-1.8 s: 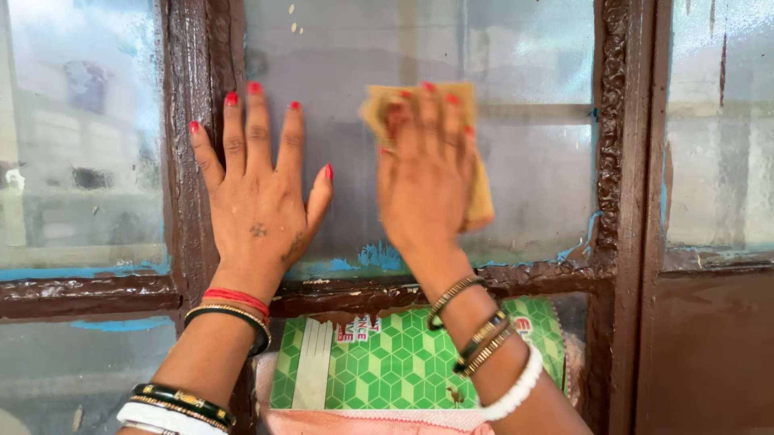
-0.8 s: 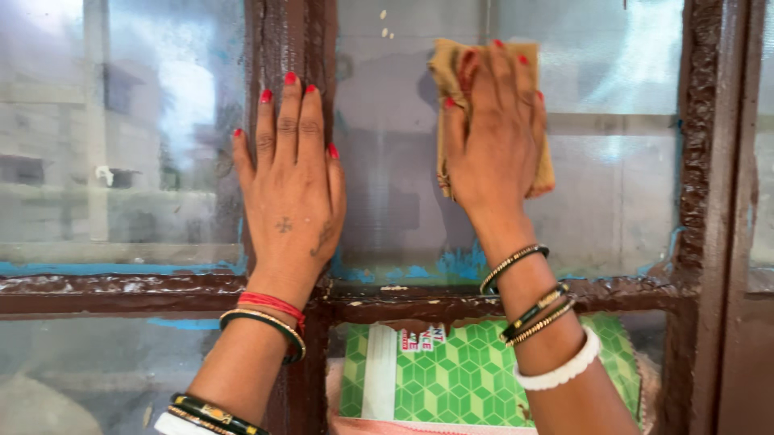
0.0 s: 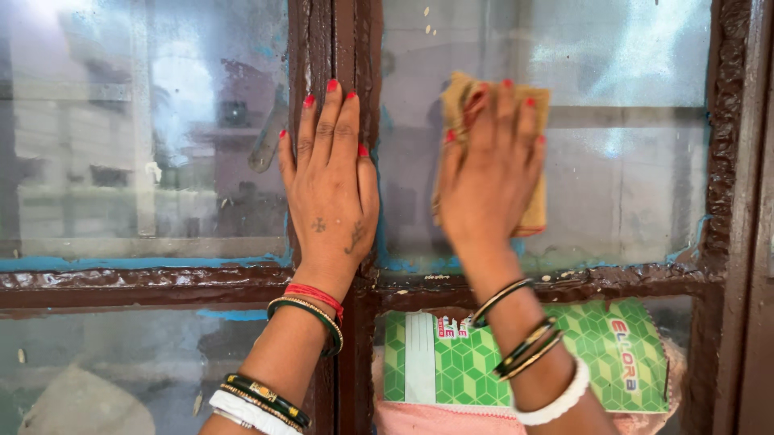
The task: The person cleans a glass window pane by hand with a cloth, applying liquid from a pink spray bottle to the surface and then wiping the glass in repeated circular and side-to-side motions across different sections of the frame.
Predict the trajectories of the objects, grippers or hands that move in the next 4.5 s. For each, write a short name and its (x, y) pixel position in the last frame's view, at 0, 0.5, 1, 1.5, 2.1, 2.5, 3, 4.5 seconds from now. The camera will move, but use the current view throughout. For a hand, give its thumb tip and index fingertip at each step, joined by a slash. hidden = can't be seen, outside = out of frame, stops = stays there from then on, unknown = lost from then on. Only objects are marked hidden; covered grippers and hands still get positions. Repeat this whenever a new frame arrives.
tan folded cloth: (492, 153) (498, 166) (464, 230) (449, 260) (459, 259) (440, 229) (480, 212) (504, 213)
left hand: (360, 155)/(348, 94) (374, 193)/(347, 132) (393, 222)/(349, 159) (400, 229)/(353, 168) (482, 240)/(448, 186) (476, 198)/(437, 139) (525, 201)/(489, 137) (535, 184)/(491, 138)
right hand: (458, 138)/(492, 88) (458, 153)/(483, 100) (423, 222)/(445, 169) (407, 257)/(434, 205) (524, 232)/(534, 183) (521, 240)/(534, 188) (533, 212)/(539, 174) (596, 202)/(615, 151)

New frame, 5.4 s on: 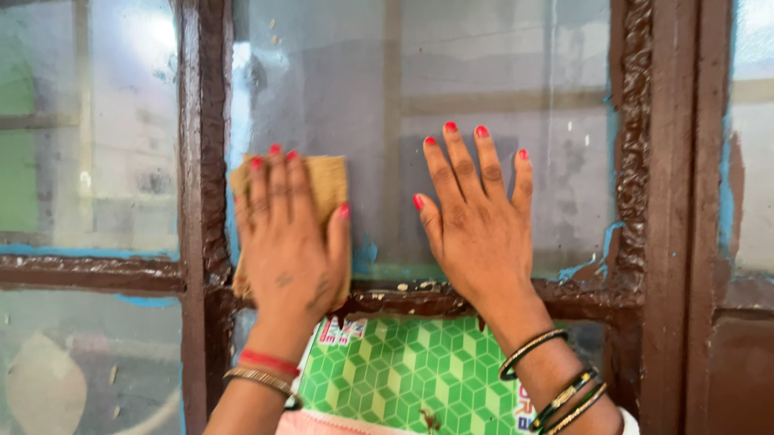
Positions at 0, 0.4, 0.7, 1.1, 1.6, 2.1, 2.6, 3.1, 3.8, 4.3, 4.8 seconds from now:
tan folded cloth: (291, 230) (350, 184) (383, 221) (440, 202) (500, 173) (512, 180) (498, 204) (457, 206) (457, 200) (376, 172) (430, 170)
left hand: (341, 204)/(290, 153) (392, 160)/(359, 105) (432, 201)/(406, 143) (486, 179)/(456, 123) (547, 156)/(529, 97) (567, 172)/(549, 118) (558, 192)/(538, 136) (508, 188)/(486, 134) (513, 187)/(489, 133) (410, 141)/(380, 96) (477, 144)/(452, 86)
right hand: (416, 200)/(432, 143) (445, 198)/(456, 146) (554, 208)/(570, 152) (558, 209)/(571, 155) (575, 205)/(588, 151) (580, 197)/(593, 152) (579, 205)/(590, 152) (574, 204)/(591, 150) (571, 202)/(589, 148) (571, 207)/(589, 152) (569, 211)/(586, 154)

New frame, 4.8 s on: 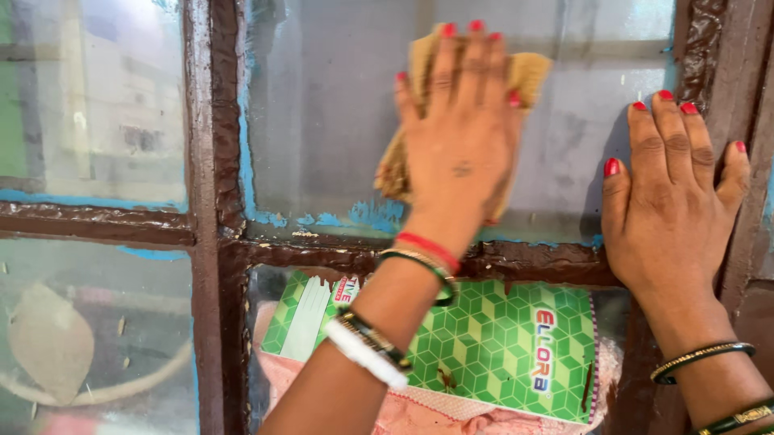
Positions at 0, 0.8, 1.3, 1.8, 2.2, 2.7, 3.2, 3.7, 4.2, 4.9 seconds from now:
tan folded cloth: (461, 123) (361, 130) (377, 134) (326, 139) (289, 165) (261, 151) (190, 128) (203, 143) (195, 162) (180, 168)
left hand: (516, 95)/(496, 25) (402, 104)/(366, 47) (430, 111)/(406, 39) (386, 119)/(349, 52) (345, 141)/(317, 82) (308, 132)/(280, 80) (224, 96)/(178, 36) (248, 117)/(210, 58) (244, 153)/(213, 91) (216, 135)/(187, 73)
right hand: (616, 172)/(642, 108) (606, 171)/(630, 112) (469, 137)/(497, 81) (428, 139)/(447, 81) (427, 139)/(447, 81) (427, 141)/(444, 83) (425, 142)/(446, 86) (418, 135)/(442, 77) (269, 150)/(282, 89) (235, 136)/(234, 91)

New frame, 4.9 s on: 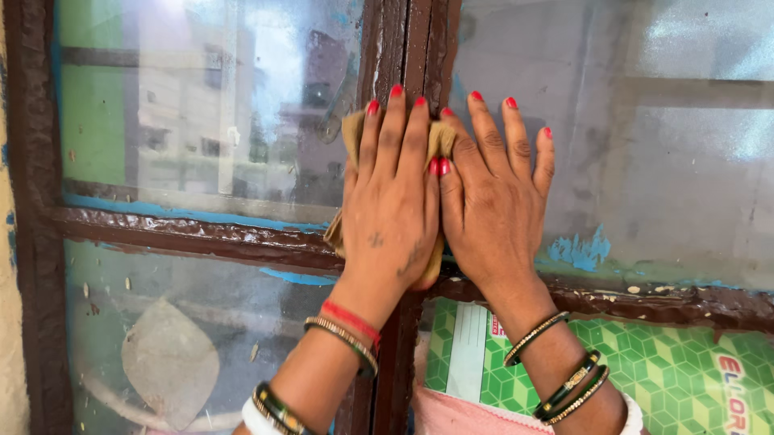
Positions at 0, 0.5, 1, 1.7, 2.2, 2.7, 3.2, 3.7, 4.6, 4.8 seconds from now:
tan folded cloth: (391, 197) (379, 199) (340, 178) (297, 179) (276, 172) (234, 179) (212, 193) (186, 203) (174, 191) (151, 187)
left hand: (434, 164)/(418, 100) (420, 170)/(404, 102) (376, 147)/(358, 89) (332, 160)/(321, 109) (316, 150)/(306, 98) (271, 161)/(264, 108) (249, 174)/(231, 120) (225, 180)/(194, 127) (214, 172)/(196, 119) (185, 165)/(167, 112)
right hand: (448, 166)/(453, 119) (440, 174)/(447, 132) (381, 154)/(397, 94) (334, 161)/(357, 114) (315, 153)/(340, 116) (273, 165)/(296, 121) (260, 191)/(276, 145) (257, 192)/(277, 145) (255, 191)/(275, 140) (205, 187)/(219, 134)

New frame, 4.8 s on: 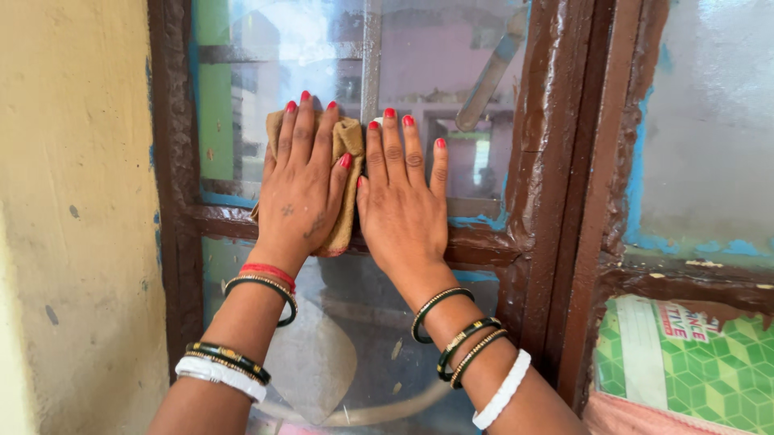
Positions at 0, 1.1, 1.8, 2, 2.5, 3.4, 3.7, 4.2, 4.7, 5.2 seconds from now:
tan folded cloth: (311, 182) (306, 227) (307, 225) (295, 221) (274, 251) (225, 272) (245, 327) (216, 286) (212, 290) (241, 338)
left hand: (343, 159)/(328, 105) (345, 216)/(333, 165) (341, 214)/(331, 164) (329, 214)/(324, 165) (316, 251)/(308, 200) (258, 267)/(247, 221) (280, 320)/(272, 274) (249, 281)/(231, 235) (241, 283)/(226, 238) (275, 335)/(264, 288)
right hand: (360, 180)/(377, 124) (356, 217)/(360, 170) (364, 216)/(378, 164) (366, 215)/(378, 164) (325, 252)/(339, 204) (346, 282)/(365, 238) (317, 316)/(335, 273) (344, 302)/(370, 263) (319, 293)/(337, 250) (304, 328)/(317, 284)

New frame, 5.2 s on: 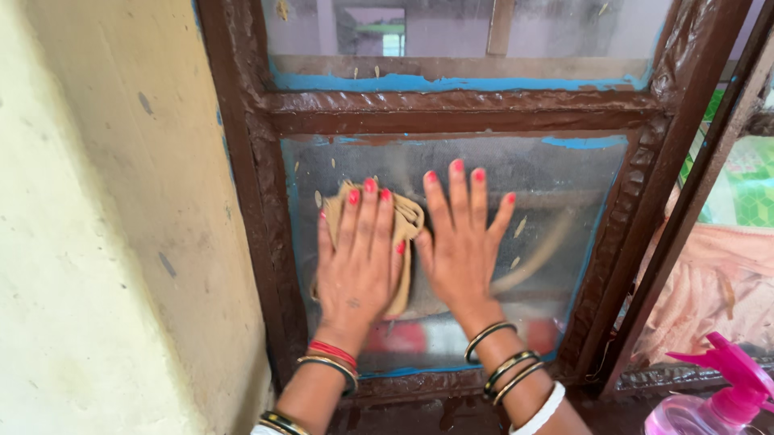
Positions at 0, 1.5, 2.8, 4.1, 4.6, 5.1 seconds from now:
tan folded cloth: (366, 250) (435, 270) (519, 245) (580, 208) (589, 179) (635, 203)
left hand: (401, 239)/(385, 191) (380, 285)/(349, 230) (371, 271)/(350, 232) (525, 215)/(517, 161) (516, 213)/(511, 164) (551, 210)/(537, 158)
right hand: (419, 228)/(432, 178) (424, 275)/(444, 241) (487, 251)/(527, 215) (546, 218)/(571, 187) (564, 185)/(575, 150) (619, 218)/(627, 196)

